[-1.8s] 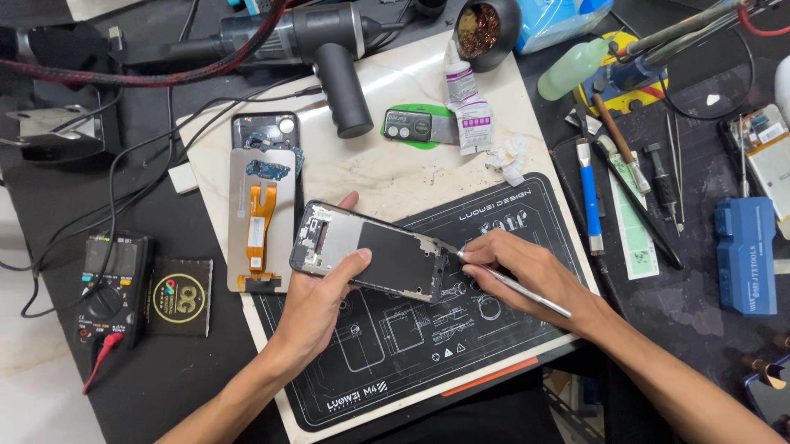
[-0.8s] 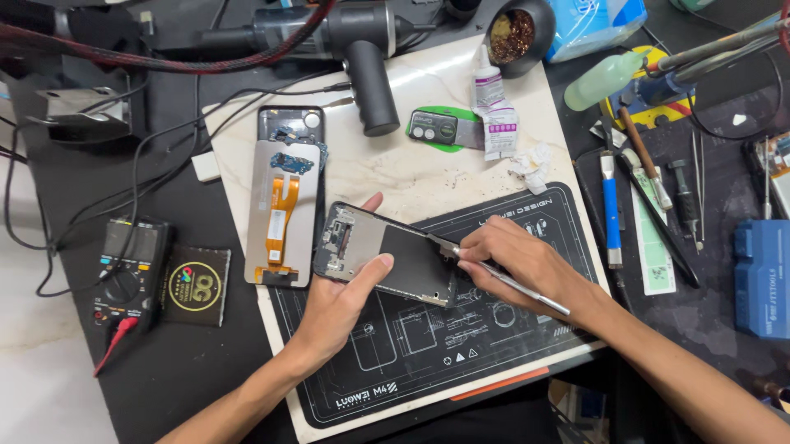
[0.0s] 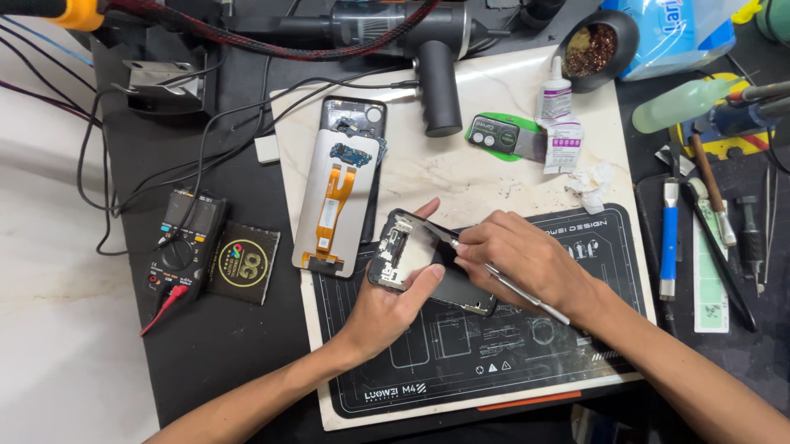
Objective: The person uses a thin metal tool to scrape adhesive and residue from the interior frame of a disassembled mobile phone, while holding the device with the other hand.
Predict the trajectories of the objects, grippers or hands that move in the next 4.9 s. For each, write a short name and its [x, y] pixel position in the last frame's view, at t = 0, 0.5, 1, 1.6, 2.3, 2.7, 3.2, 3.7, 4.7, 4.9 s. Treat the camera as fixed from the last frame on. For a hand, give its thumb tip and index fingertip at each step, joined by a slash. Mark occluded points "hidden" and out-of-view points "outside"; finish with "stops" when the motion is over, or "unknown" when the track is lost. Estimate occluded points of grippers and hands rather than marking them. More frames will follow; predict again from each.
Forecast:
disassembled phone frame: [432, 263] [431, 264] [439, 298] [457, 324] [442, 313] stops
thin silver scraping knife: [500, 276] [480, 269] [512, 297] [541, 308] [569, 320] [570, 309] [573, 304] [558, 307] [564, 309] [568, 311]
left hand: [439, 270]/[432, 204] [438, 276]/[433, 206] [430, 293]/[454, 239] [457, 310]/[472, 272] [463, 281]/[471, 264] [461, 282]/[473, 268] [464, 281]/[475, 273] [462, 280]/[475, 275] [464, 282]/[474, 269] [462, 283]/[471, 276]
right hand: [460, 266]/[467, 254] [441, 255]/[440, 244] [474, 282]/[479, 270] [504, 291]/[512, 276] [530, 309]/[536, 292] [530, 300]/[532, 286] [532, 300]/[536, 284] [524, 297]/[531, 283] stops

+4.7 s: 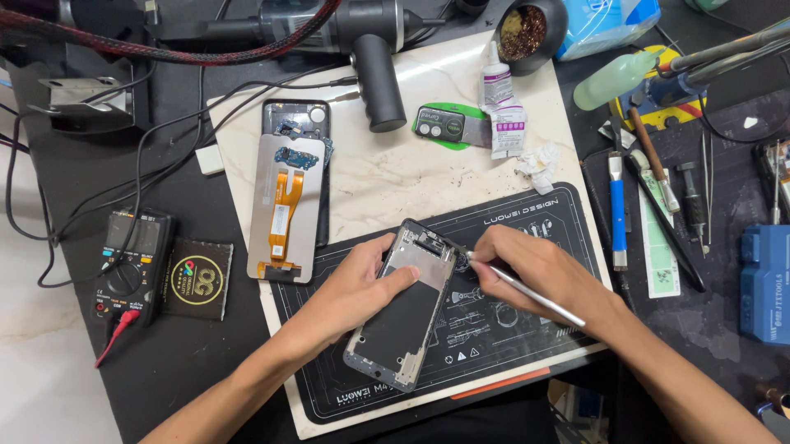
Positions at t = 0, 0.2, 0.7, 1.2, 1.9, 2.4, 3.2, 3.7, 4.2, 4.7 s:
disassembled phone frame: [401, 305] [399, 305] [394, 306] [394, 304] [392, 304] [391, 302] [430, 250] [445, 254] stops
thin silver scraping knife: [518, 285] [522, 286] [482, 271] [483, 266] [484, 252] [496, 252] [538, 205] stops
black cleaning brush: [664, 224] [664, 224] [664, 224] [664, 224] [664, 224] [664, 224] [649, 176] [680, 209] [551, 214] [565, 210]
left hand: [420, 270]/[430, 256] [418, 271]/[428, 263] [416, 271]/[428, 264] [416, 270]/[426, 259] [413, 273]/[424, 259] [415, 270]/[424, 253] [427, 212]/[463, 221] [415, 192]/[484, 239] [401, 204]/[457, 178] [411, 202]/[463, 177]
right hand: [476, 276]/[483, 262] [475, 278]/[483, 264] [447, 264]/[453, 251] [444, 259]/[451, 245] [447, 250]/[451, 238] [444, 253]/[444, 235] [642, 225]/[669, 201] [660, 207]/[671, 175] [545, 224]/[503, 189] [558, 212]/[519, 184]

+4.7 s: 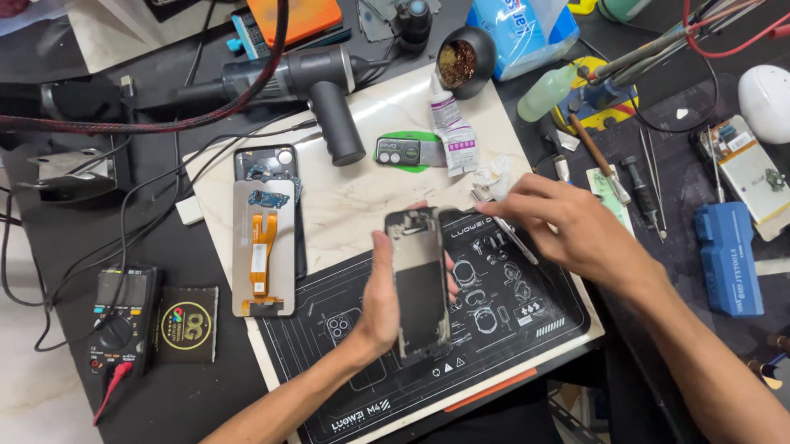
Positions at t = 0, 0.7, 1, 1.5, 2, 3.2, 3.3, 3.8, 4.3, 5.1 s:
disassembled phone frame: [417, 282] [400, 271] [373, 251] [378, 252] [333, 233] [291, 222] [289, 222] [293, 225] [295, 225] [413, 285]
black cleaning brush: [518, 220] [492, 225] [486, 250] [463, 227] [468, 263] [453, 284] [461, 248] [451, 281] [442, 299] [481, 227]
left hand: [372, 234]/[422, 203] [341, 234]/[391, 196] [311, 218]/[394, 216] [317, 219]/[392, 196] [260, 208]/[341, 172] [192, 225]/[239, 144] [192, 229]/[239, 147] [196, 239]/[236, 156] [201, 238]/[237, 161] [344, 219]/[435, 211]
right hand: [511, 223]/[468, 203] [505, 240]/[460, 220] [499, 255]/[451, 236] [481, 253]/[430, 230] [483, 276]/[435, 254] [467, 279]/[419, 259] [468, 274]/[422, 252] [450, 289]/[405, 265] [443, 298]/[395, 273] [487, 260]/[438, 237]

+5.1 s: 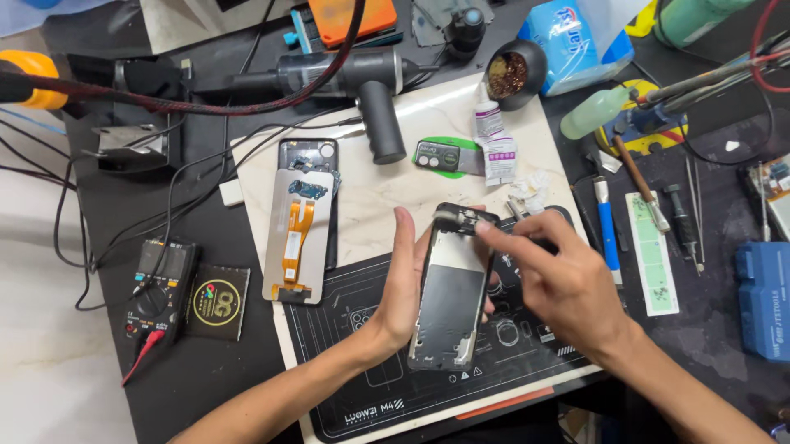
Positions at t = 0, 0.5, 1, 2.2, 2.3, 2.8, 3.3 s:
disassembled phone frame: [452, 287] [452, 280] [430, 266] [447, 254] [449, 250] stops
black cleaning brush: [525, 241] [530, 243] [528, 239] [652, 216] [643, 233] stops
left hand: [394, 213]/[482, 218] [402, 207]/[479, 212] [386, 199]/[461, 224] [445, 223]/[444, 195] [446, 223]/[444, 193] [441, 226]/[432, 186] [442, 224]/[437, 189]
right hand: [528, 273]/[483, 243] [530, 249]/[492, 221] [532, 257]/[493, 231] [590, 208]/[600, 195] [549, 224]/[552, 208] [511, 254]/[502, 229] [497, 270]/[491, 249]

